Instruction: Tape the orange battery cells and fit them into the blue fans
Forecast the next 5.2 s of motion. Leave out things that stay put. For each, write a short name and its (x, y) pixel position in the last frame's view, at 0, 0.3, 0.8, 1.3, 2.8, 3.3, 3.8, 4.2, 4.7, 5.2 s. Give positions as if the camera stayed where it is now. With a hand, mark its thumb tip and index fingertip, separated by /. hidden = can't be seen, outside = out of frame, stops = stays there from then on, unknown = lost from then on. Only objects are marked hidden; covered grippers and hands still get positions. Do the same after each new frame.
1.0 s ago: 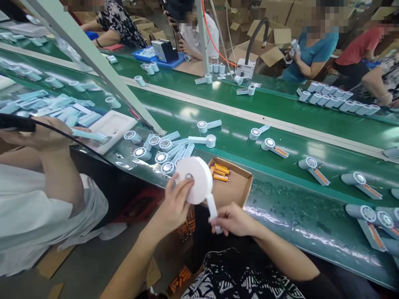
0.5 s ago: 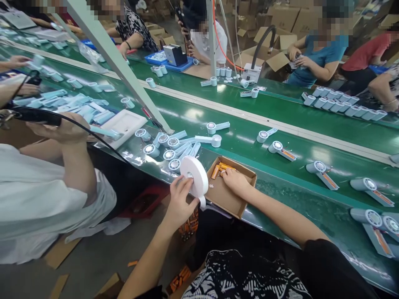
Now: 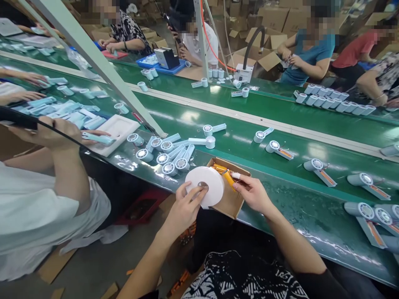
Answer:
white foam tape roll: (204, 186) (212, 189) (224, 189) (213, 170) (209, 167) (209, 167) (213, 168) (208, 170) (193, 173) (214, 189)
orange battery cell: (229, 179) (233, 181) (254, 177) (321, 203) (275, 157) (287, 161) (300, 166) (312, 170) stops
orange battery cell: hidden hidden hidden hidden hidden hidden hidden hidden (218, 168) (237, 170)
light blue handheld fan: (262, 135) (262, 135) (262, 135) (262, 135) (271, 156) (271, 156) (279, 159) (306, 162) stops
left hand: (196, 199)/(207, 190) (195, 201)/(213, 194) (223, 207)/(232, 199) (212, 171)/(221, 160) (269, 154)/(267, 150) (271, 156)/(272, 152) (200, 183)/(210, 175) (200, 183)/(206, 172) (191, 188)/(193, 178) (202, 201)/(213, 193)
right hand: (233, 184)/(227, 175) (235, 187)/(228, 177) (252, 175)/(255, 165) (314, 202)/(326, 196) (272, 163)/(269, 158) (269, 163)/(271, 163) (267, 165)/(271, 158) (216, 203)/(213, 196) (219, 171)/(217, 168) (242, 184)/(235, 185)

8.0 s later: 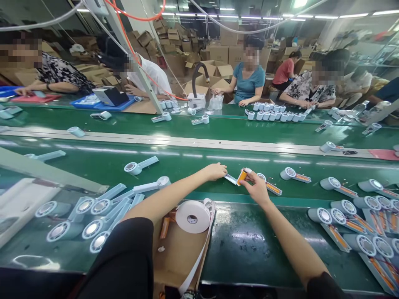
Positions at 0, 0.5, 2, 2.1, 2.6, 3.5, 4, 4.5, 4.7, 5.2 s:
white foam tape roll: (193, 218) (193, 218) (193, 214) (194, 214) (135, 231) (151, 269) (187, 259) (214, 267) (187, 218) (186, 218)
orange battery cell: (241, 177) (237, 177) (278, 192) stops
orange battery cell: hidden hidden hidden hidden hidden (160, 233) (188, 271) (242, 203) (275, 186) (280, 205)
light blue handheld fan: (229, 177) (231, 180) (237, 195) stops
light blue handheld fan: (140, 165) (140, 165) (140, 165) (140, 165) (140, 165) (140, 165) (140, 165) (140, 165) (140, 165) (183, 162)
left hand: (217, 177)/(223, 179) (227, 179)/(227, 180) (184, 240)/(189, 219) (188, 235)/(194, 216) (137, 250)/(141, 234) (142, 290)/(148, 280) (168, 275)/(184, 268) (198, 282)/(211, 267) (179, 248)/(191, 230) (182, 170)/(180, 165)
right hand: (240, 181)/(241, 170) (237, 181)/(235, 173) (215, 231)/(218, 225) (207, 238)/(215, 237) (210, 279)/(218, 284) (173, 222)/(173, 208) (205, 252)/(199, 244) (247, 201)/(252, 192) (270, 187)/(277, 179) (277, 203)/(286, 192)

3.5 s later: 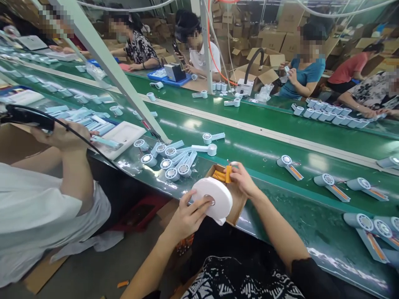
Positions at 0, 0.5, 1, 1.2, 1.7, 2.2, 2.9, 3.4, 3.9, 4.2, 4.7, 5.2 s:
white foam tape roll: (211, 199) (232, 204) (250, 218) (231, 179) (228, 179) (228, 179) (228, 179) (223, 180) (180, 200) (200, 200) (208, 209) (221, 200)
orange battery cell: (228, 174) (250, 196) (290, 172) (327, 171) (319, 200) (264, 164) (251, 163) (257, 166) (281, 174) stops
orange battery cell: hidden hidden hidden hidden hidden hidden hidden hidden (220, 178) (214, 176) (244, 182) (248, 196)
light blue handheld fan: (212, 137) (212, 137) (212, 137) (212, 137) (228, 137) (252, 159) (252, 157) (255, 158) (284, 170) stops
left hand: (204, 209)/(211, 203) (220, 208)/(231, 208) (239, 222)/(250, 216) (224, 197)/(235, 187) (226, 145)/(224, 141) (242, 160)/(246, 161) (256, 153)/(254, 153) (219, 180)/(219, 173) (167, 192)/(171, 181) (191, 193)/(191, 184) (204, 199)/(202, 192) (222, 199)/(216, 189)
right hand: (226, 176)/(225, 167) (254, 200)/(247, 194) (299, 173)/(302, 170) (324, 169)/(331, 166) (323, 188)/(332, 183) (275, 159)/(278, 155) (253, 164)/(253, 161) (255, 168)/(254, 161) (221, 208)/(221, 205) (219, 179)/(217, 179) (244, 190)/(242, 181) (245, 201)/(244, 185)

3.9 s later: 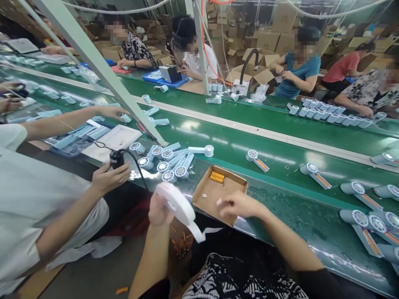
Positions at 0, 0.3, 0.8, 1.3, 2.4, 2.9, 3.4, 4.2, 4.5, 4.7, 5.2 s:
white foam tape roll: (176, 203) (196, 203) (205, 211) (218, 202) (213, 199) stops
orange battery cell: (216, 179) (211, 178) (240, 184) (245, 197) (300, 197) (290, 185) (258, 157) (263, 164) (265, 167) stops
light blue handheld fan: (203, 150) (203, 150) (203, 150) (203, 150) (211, 142) (243, 155) (247, 161) (247, 159) (253, 160) (259, 165) (259, 165)
left hand: (162, 195)/(167, 185) (187, 195)/(187, 187) (200, 201)/(199, 194) (219, 201)/(213, 191) (214, 145)/(209, 148) (233, 160)/(237, 156) (239, 163)/(239, 163) (247, 155)/(246, 157) (235, 174)/(234, 170) (216, 202)/(218, 195) (211, 219)/(214, 203)
right hand: (218, 209)/(218, 207) (216, 180)/(214, 180) (240, 191)/(238, 182) (241, 202)/(240, 186) (297, 196)/(302, 190) (289, 186)/(292, 180) (254, 159)/(253, 156) (244, 163)/(245, 161) (252, 167)/(251, 164) (253, 192)/(251, 188) (277, 223)/(269, 220)

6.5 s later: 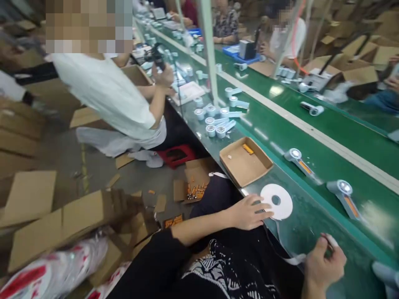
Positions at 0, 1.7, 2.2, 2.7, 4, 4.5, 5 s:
white tape backing strip: hidden (186, 171) (186, 171) (186, 171) (183, 165) (179, 163) (179, 163)

